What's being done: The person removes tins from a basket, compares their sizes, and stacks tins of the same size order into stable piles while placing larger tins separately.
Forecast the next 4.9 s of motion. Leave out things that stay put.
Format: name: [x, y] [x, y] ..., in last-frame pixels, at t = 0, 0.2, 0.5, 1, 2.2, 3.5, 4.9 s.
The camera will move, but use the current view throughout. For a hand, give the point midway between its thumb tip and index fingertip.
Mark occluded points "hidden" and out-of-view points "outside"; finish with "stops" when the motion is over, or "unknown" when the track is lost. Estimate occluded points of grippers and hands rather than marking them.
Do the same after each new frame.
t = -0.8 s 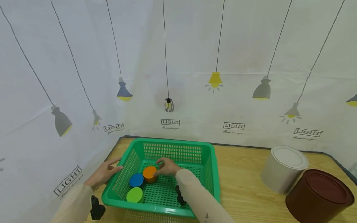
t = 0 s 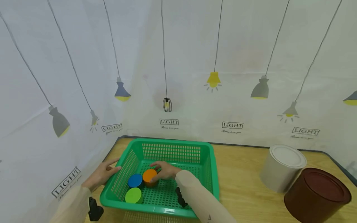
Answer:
small orange tin: [151, 178] [150, 178] [150, 178] [153, 166] [217, 166] [240, 193] hidden
right hand: [152, 171] [151, 173] [151, 174] [154, 161] [214, 160] [237, 183] [169, 147]

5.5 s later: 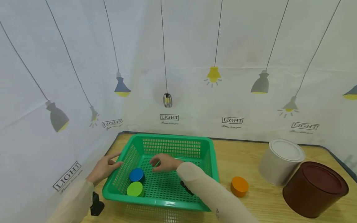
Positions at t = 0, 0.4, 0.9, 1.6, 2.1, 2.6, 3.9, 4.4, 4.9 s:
small blue tin: [137, 176] [137, 176] [139, 176] [142, 176] [147, 181] [149, 183] [205, 156] [238, 162] [243, 179]
right hand: [152, 164] [146, 169] [143, 170] [145, 170] [149, 176] [151, 177] [204, 151] [236, 156] [241, 171]

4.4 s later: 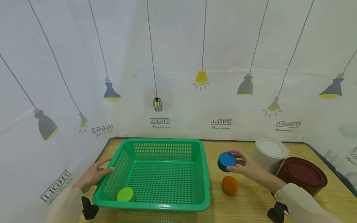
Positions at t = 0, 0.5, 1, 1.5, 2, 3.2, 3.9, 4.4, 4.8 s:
small blue tin: [226, 162] [232, 178] stops
right hand: [225, 156] [230, 170] [229, 172] [230, 171] [226, 154] [144, 154] [132, 173] [127, 181] [130, 187]

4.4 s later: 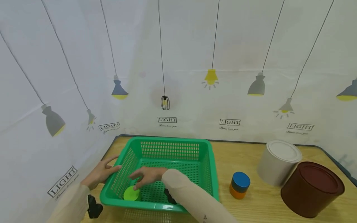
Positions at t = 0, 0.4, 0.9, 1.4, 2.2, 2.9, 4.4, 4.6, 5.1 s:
small lime green tin: [132, 194] [133, 195] [137, 195] [138, 195] [142, 186] [147, 174] [240, 168] [243, 172] [243, 174]
right hand: [134, 180] [137, 186] [142, 185] [141, 189] [144, 181] [149, 171] [238, 163] [241, 166] [241, 168]

